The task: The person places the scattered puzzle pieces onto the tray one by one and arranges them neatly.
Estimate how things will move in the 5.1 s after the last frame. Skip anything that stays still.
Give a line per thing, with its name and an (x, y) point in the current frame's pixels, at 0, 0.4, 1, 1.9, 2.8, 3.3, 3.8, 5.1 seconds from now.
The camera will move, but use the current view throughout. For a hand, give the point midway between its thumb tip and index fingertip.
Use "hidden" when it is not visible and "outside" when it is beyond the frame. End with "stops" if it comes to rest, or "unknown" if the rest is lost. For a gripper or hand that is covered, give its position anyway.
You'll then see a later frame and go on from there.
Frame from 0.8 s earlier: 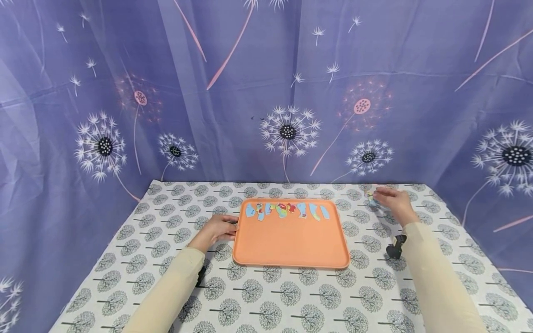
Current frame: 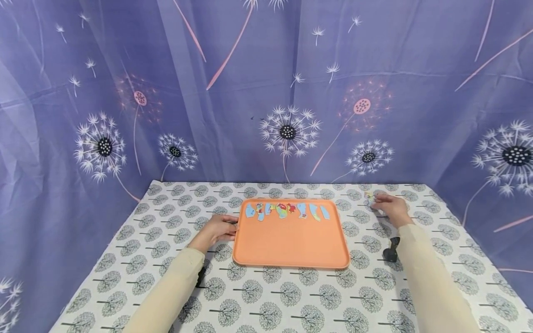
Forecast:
blue and yellow puzzle piece: (370, 197) (371, 199) (374, 198) (361, 195) (325, 199) (301, 205) (278, 214) (252, 231)
right hand: (376, 200) (377, 201) (379, 199) (368, 193) (333, 196) (309, 202) (286, 211) (256, 226)

